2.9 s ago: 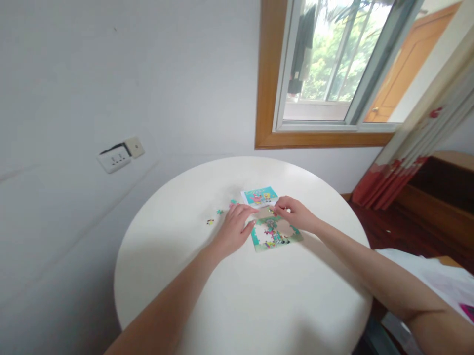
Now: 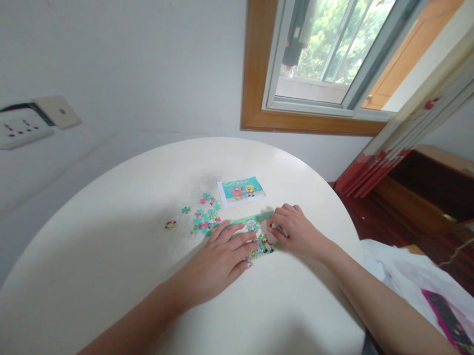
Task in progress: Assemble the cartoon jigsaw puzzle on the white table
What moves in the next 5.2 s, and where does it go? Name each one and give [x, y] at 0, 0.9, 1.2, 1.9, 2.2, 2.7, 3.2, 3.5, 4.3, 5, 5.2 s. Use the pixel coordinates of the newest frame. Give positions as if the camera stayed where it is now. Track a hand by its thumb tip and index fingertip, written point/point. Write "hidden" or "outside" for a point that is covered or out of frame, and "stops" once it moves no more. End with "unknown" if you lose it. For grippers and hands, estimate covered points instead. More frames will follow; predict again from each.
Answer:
right hand: [272, 229]/[271, 233] [268, 242]/[263, 234] [268, 234]/[264, 231] [273, 234]/[268, 233] [275, 237]/[267, 233] [277, 233]/[268, 231] [274, 238]/[265, 233] stops

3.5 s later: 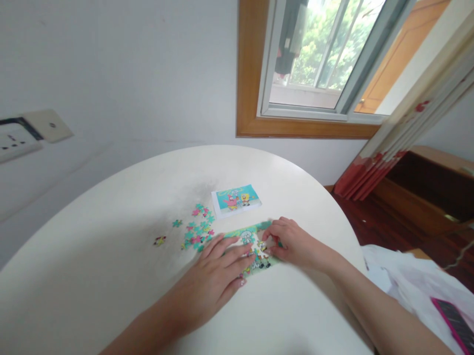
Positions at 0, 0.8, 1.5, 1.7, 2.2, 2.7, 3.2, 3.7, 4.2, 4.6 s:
yellow and teal jigsaw piece: [263, 248] [263, 251] [260, 253] [261, 252] [259, 256] [256, 261] stops
left hand: [240, 279]/[257, 263] [244, 275]/[256, 263] [245, 276]/[257, 263] [245, 278]/[257, 263] [244, 262]/[244, 266] [173, 223]/[173, 231] [172, 234]/[166, 241] [171, 227]/[175, 221] [190, 243]/[195, 243] [197, 234]/[206, 226]
right hand: [272, 250]/[264, 243] [271, 250]/[266, 243] [268, 251]/[264, 250] [270, 250]/[265, 252] [251, 261]/[251, 263] [265, 235]/[259, 238] [270, 225]/[265, 228] [277, 215]/[275, 216] stops

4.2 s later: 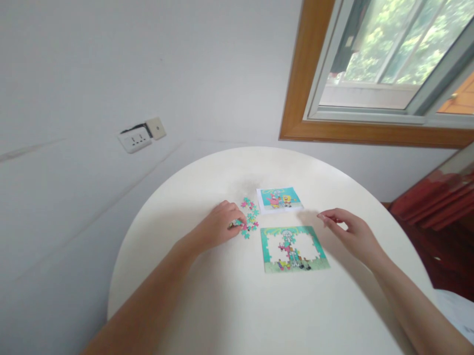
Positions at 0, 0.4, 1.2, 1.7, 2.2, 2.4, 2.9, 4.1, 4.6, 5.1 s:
pink and teal jigsaw piece: [255, 224] [255, 224] [255, 224] [255, 224] [255, 224] [255, 224] [256, 227] [253, 221] [251, 217] [264, 221]
left hand: [240, 226]/[244, 227] [246, 221]/[252, 216] [245, 219]/[249, 211] [249, 223]/[250, 219] [240, 214]/[246, 213] [235, 213]/[243, 209] [237, 212]/[245, 208] [248, 223]/[254, 217] [248, 221]/[249, 222] [265, 226]/[264, 225]
right hand: [323, 218]/[319, 219] [320, 220]/[316, 221] [321, 221]/[316, 222] [320, 221]/[315, 223] [275, 225]/[267, 224] [264, 225]/[258, 224] [260, 227]/[258, 225] [258, 224]/[256, 220] [253, 223]/[252, 216] [268, 219]/[273, 230]

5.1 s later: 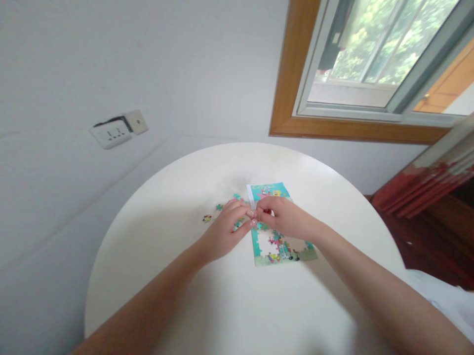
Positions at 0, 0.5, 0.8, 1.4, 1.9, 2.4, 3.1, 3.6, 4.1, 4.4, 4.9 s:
pink and teal jigsaw piece: [254, 216] [285, 226] [282, 227] [278, 240] [277, 243] [278, 243] [278, 244] [275, 240] [278, 233] stops
left hand: [255, 221]/[254, 221] [282, 230]/[278, 239] [275, 221]/[269, 233] [270, 236]/[265, 244] [270, 239]/[263, 247] [271, 240]/[263, 247] [270, 241]/[264, 247] [267, 237]/[263, 242] [272, 231]/[268, 241] [268, 230]/[270, 240] [252, 228]/[259, 228]
right hand: [258, 214]/[263, 225] [286, 219]/[294, 232] [284, 222]/[294, 236] [284, 241]/[278, 241] [286, 243]/[279, 244] [288, 242]/[279, 246] [288, 241]/[279, 246] [287, 241]/[279, 247] [280, 230]/[285, 240] [281, 225]/[285, 234] [282, 228]/[282, 236]

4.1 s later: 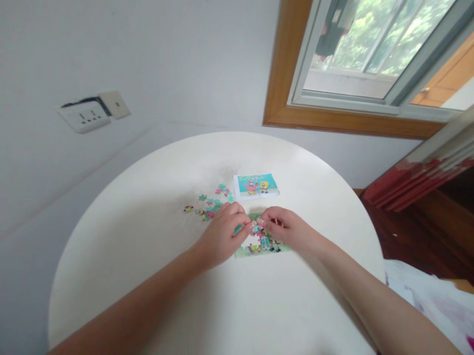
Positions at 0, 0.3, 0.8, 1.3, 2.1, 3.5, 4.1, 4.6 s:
left hand: [252, 224]/[248, 233] [248, 222]/[250, 232] [233, 220]/[241, 220] [250, 228]/[250, 229] [246, 220]/[242, 226] [243, 222]/[241, 225] [249, 223]/[244, 227] [249, 222]/[246, 225]
right hand: [260, 222]/[265, 232] [262, 217]/[266, 227] [264, 220]/[264, 228] [262, 219]/[263, 228] [258, 218]/[261, 234] [264, 225]/[255, 226] [263, 231]/[255, 234] [263, 236]/[256, 242]

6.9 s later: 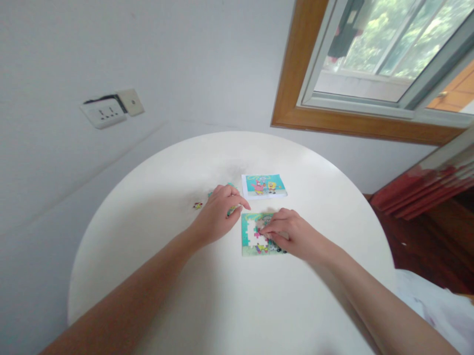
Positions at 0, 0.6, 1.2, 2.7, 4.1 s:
left hand: [237, 206]/[247, 209] [206, 186]/[213, 187] [203, 196]/[208, 192] [214, 195]/[212, 194] [232, 209]/[231, 203]
right hand: [271, 235]/[260, 238] [279, 217]/[267, 215] [282, 209]/[274, 207] [288, 203]/[279, 200] [288, 204]/[279, 201]

